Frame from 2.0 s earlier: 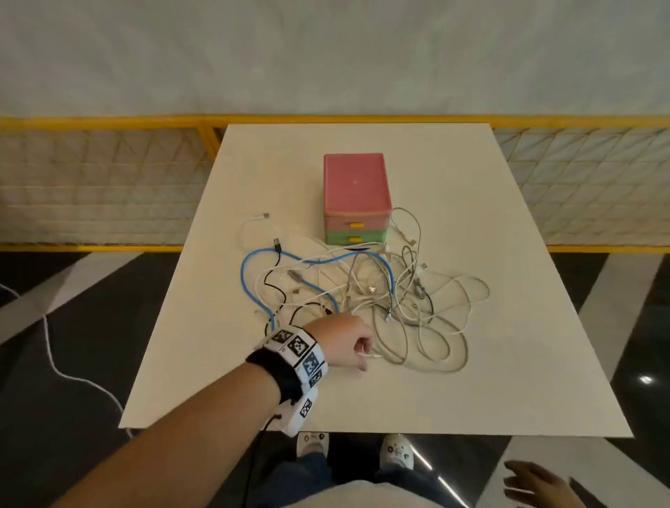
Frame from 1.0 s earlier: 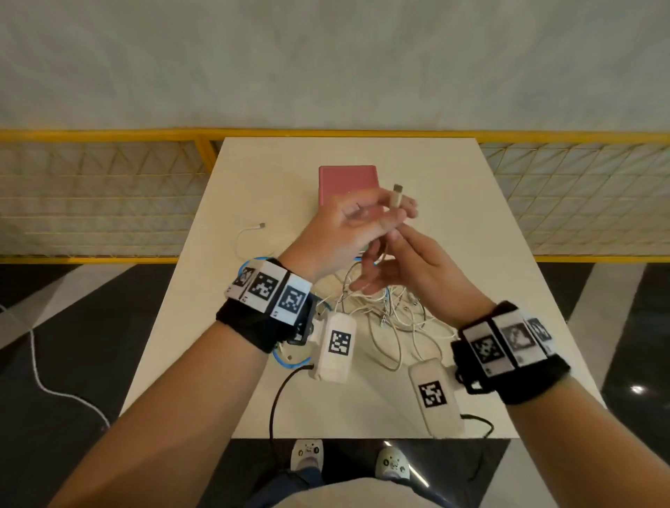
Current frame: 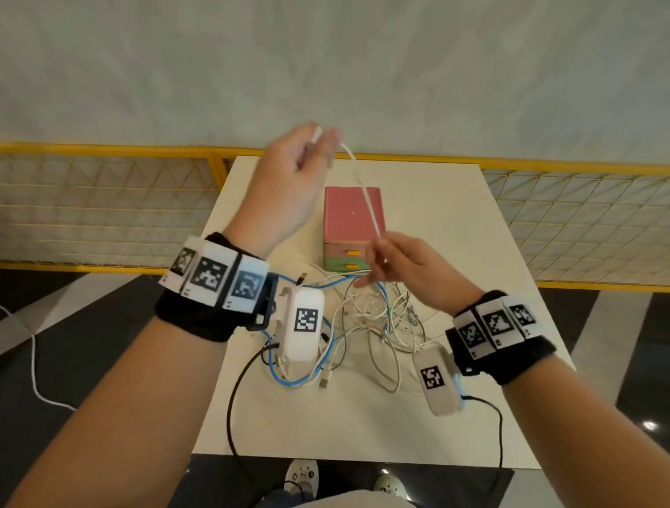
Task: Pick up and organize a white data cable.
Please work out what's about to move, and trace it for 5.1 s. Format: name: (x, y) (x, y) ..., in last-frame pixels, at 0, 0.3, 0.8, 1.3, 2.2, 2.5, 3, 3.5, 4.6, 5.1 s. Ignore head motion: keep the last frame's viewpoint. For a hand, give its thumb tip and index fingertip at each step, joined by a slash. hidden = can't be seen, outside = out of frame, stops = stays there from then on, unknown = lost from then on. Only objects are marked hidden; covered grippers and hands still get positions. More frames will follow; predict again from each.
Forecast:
thin white data cable: (365, 196) (354, 216) (338, 172) (359, 207) (359, 178) (333, 155) (362, 169) (363, 164) (364, 235) (407, 209)
left hand: (337, 134)/(334, 166) (351, 156)/(365, 160) (312, 95)/(303, 145) (371, 198)/(360, 213) (350, 132)/(341, 168) (276, 80)/(290, 95) (343, 119)/(332, 156) (345, 152)/(329, 89) (378, 101)/(422, 133) (380, 191)/(368, 215)
right hand: (377, 237)/(371, 261) (376, 252)/(373, 277) (372, 247)/(374, 273) (368, 213)/(363, 235) (367, 212)/(368, 236) (377, 224)/(374, 246) (378, 211)/(374, 227) (382, 185)/(372, 202) (377, 260)/(369, 280) (399, 222)/(399, 243)

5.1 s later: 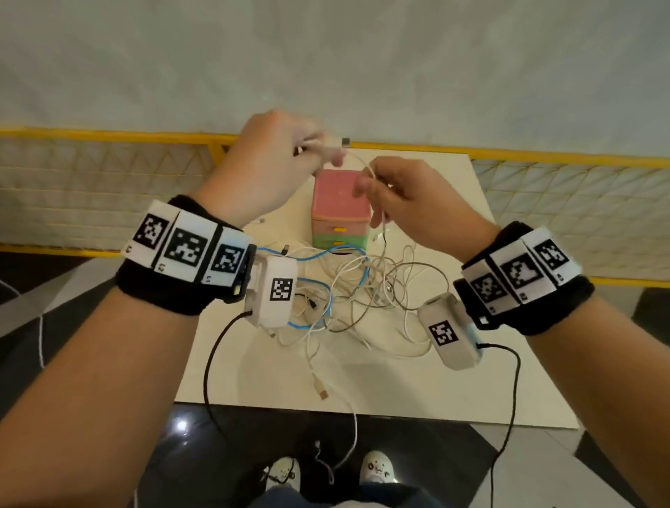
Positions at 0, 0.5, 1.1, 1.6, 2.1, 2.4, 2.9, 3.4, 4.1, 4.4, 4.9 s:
thin white data cable: (366, 168) (299, 224) (279, 237) (245, 295) (257, 295) (260, 290) (305, 274) (286, 230) (276, 257) (274, 360) (257, 345)
thick white USB cable: (310, 340) (310, 340) (310, 340) (315, 367) (304, 334) (326, 271) (333, 232) (316, 218) (354, 182) (331, 188) (325, 155)
left hand: (343, 150)/(332, 171) (314, 119)/(341, 160) (253, 96)/(304, 144) (279, 193)/(288, 204) (286, 198)/(311, 229) (285, 196)/(305, 204) (329, 181)/(354, 194) (284, 85)/(297, 112) (339, 142)/(319, 190) (304, 130)/(317, 130) (283, 86)/(275, 133)
right hand: (362, 181)/(361, 198) (322, 229)/(332, 222) (288, 269)/(290, 290) (322, 355)/(301, 360) (305, 330)/(303, 329) (329, 248)/(317, 260) (330, 239)/(321, 262) (342, 247)/(344, 269) (365, 194)/(366, 219) (355, 210)/(358, 233) (362, 201)/(362, 225)

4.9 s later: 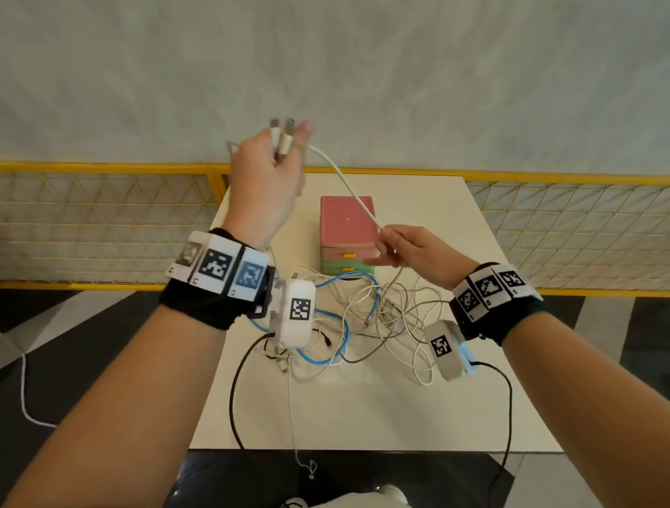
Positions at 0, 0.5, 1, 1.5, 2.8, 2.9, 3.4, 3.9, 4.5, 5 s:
thin white data cable: (291, 388) (289, 392) (296, 396) (278, 390) (284, 340) (281, 336) (319, 324) (306, 317) (329, 373) (350, 383)
thick white USB cable: (348, 186) (371, 197) (354, 187) (341, 187) (350, 427) (362, 437) (313, 329) (300, 340) (329, 399) (354, 396)
left hand: (311, 123)/(304, 168) (359, 165)/(349, 195) (373, 193)/(357, 212) (298, 125)/(290, 155) (315, 193)/(314, 229) (331, 211)/(333, 246) (359, 214)/(360, 251) (320, 195)/(330, 228) (348, 270)/(369, 292) (356, 252)/(376, 280)
right hand: (383, 230)/(385, 254) (385, 207)/(387, 231) (362, 216)/(364, 237) (388, 244)/(390, 266) (352, 376)/(392, 404) (352, 335)/(381, 372) (315, 324)/(303, 324) (313, 338)/(289, 349) (332, 311)/(315, 326) (341, 286)/(329, 306)

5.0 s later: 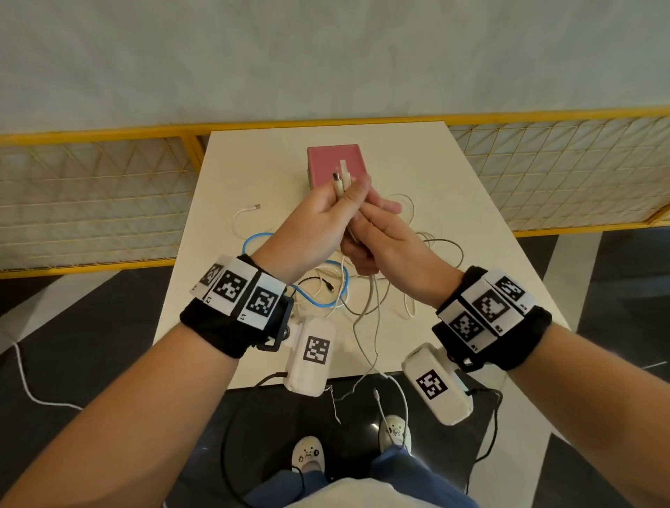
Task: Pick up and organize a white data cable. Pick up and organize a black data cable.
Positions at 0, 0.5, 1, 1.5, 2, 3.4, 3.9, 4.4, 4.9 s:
thin white data cable: (366, 299) (341, 248) (307, 245) (286, 268) (281, 264) (316, 226) (294, 195) (308, 306) (312, 324)
thick white USB cable: (377, 299) (344, 251) (314, 249) (291, 272) (288, 266) (320, 227) (301, 195) (327, 313) (325, 323)
black data cable: (310, 279) (310, 279) (310, 279) (309, 276) (322, 263) (339, 214) (335, 184) (367, 149) (369, 144)
left hand: (364, 175)/(383, 203) (330, 117)/(326, 157) (271, 95)/(277, 138) (294, 170)/(290, 200) (297, 170)/(298, 198) (329, 126)/(340, 142) (312, 84)/(335, 96) (344, 113)/(338, 148) (350, 113)/(349, 94)
right hand: (350, 213)/(340, 232) (336, 257)/(332, 268) (330, 289)/(335, 302) (335, 284)/(325, 286) (332, 248)/(327, 247) (335, 188)/(329, 198) (348, 211)/(344, 226) (370, 131)/(365, 147) (373, 151)/(370, 166)

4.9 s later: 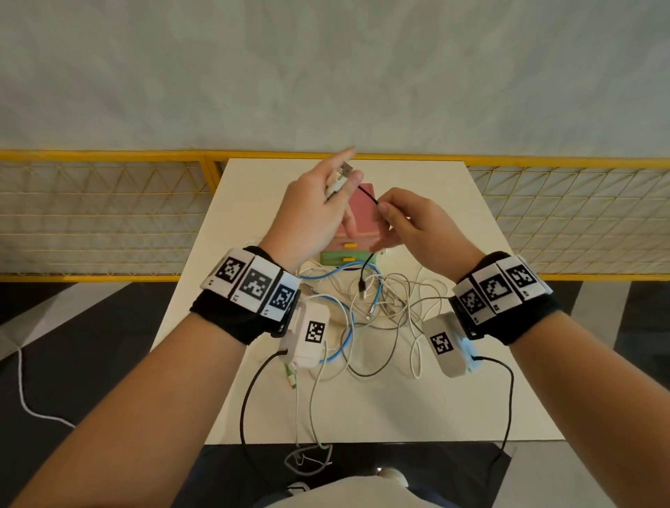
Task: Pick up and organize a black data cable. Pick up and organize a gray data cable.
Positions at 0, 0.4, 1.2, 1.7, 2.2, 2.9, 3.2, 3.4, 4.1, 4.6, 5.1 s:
thin white data cable: (297, 398) (314, 303) (377, 393) (372, 405) (312, 306) (272, 296) (250, 299) (235, 317) (207, 345) (253, 330) (290, 416)
thick white USB cable: (312, 398) (320, 303) (382, 400) (379, 413) (319, 308) (280, 298) (256, 301) (240, 318) (213, 343) (258, 330) (295, 411)
black data cable: (375, 204) (388, 307) (393, 364) (392, 377) (326, 298) (289, 293) (276, 310) (279, 335) (264, 330) (299, 314) (336, 303)
light gray data cable: hidden hidden hidden hidden hidden hidden hidden (310, 333) (295, 361) (324, 277) (358, 273)
left hand: (357, 170)/(358, 147) (357, 162)/(359, 220) (360, 177)/(367, 215) (389, 194)/(393, 195) (290, 145)/(288, 193) (215, 129)/(203, 182) (198, 136)/(188, 185) (243, 177)/(216, 213) (229, 206)/(204, 247) (278, 212)/(303, 236) (368, 205)/(367, 235)
right hand: (381, 206)/(377, 222) (365, 257)/(386, 266) (364, 260)/(372, 298) (369, 270)/(373, 311) (336, 333)/(339, 349) (293, 339)/(291, 337) (278, 393)/(283, 385) (329, 428)/(285, 376) (298, 369)/(286, 369) (320, 258)/(326, 246) (356, 244)/(345, 246)

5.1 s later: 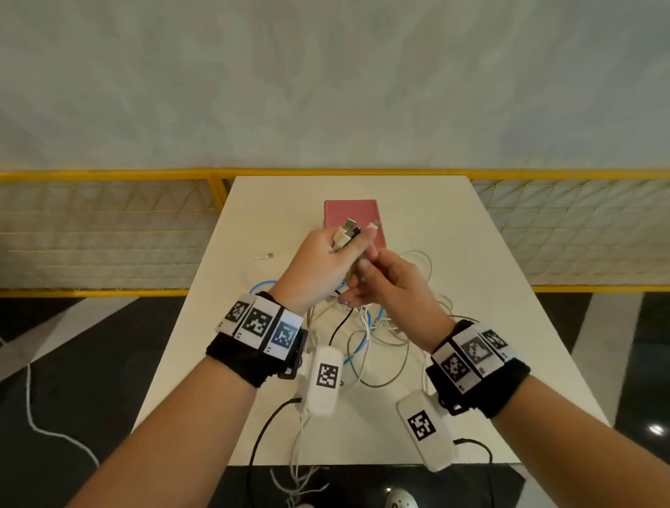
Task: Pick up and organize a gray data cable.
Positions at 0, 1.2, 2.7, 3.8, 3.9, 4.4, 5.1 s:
thin white data cable: (296, 440) (292, 406) (298, 407) (300, 406) (303, 407) (297, 399) (300, 399)
thick white USB cable: (301, 435) (306, 405) (310, 407) stops
black data cable: (341, 323) (296, 282) (325, 262) (324, 274) (330, 274) (325, 274) (327, 282)
light gray data cable: (363, 293) (378, 230) (351, 199) (373, 180) (369, 189) (367, 224) (371, 226)
left hand: (372, 226)/(371, 255) (365, 197)/(367, 212) (303, 137)/(317, 152) (305, 151)/(303, 130) (318, 160)/(302, 107) (340, 203)/(360, 208) (337, 190)/(348, 204)
right hand: (360, 264)/(350, 266) (371, 199)/(378, 197) (380, 242)/(373, 252) (386, 214)/(373, 218) (387, 198)/(380, 200) (371, 248)/(377, 246) (361, 257)/(372, 257)

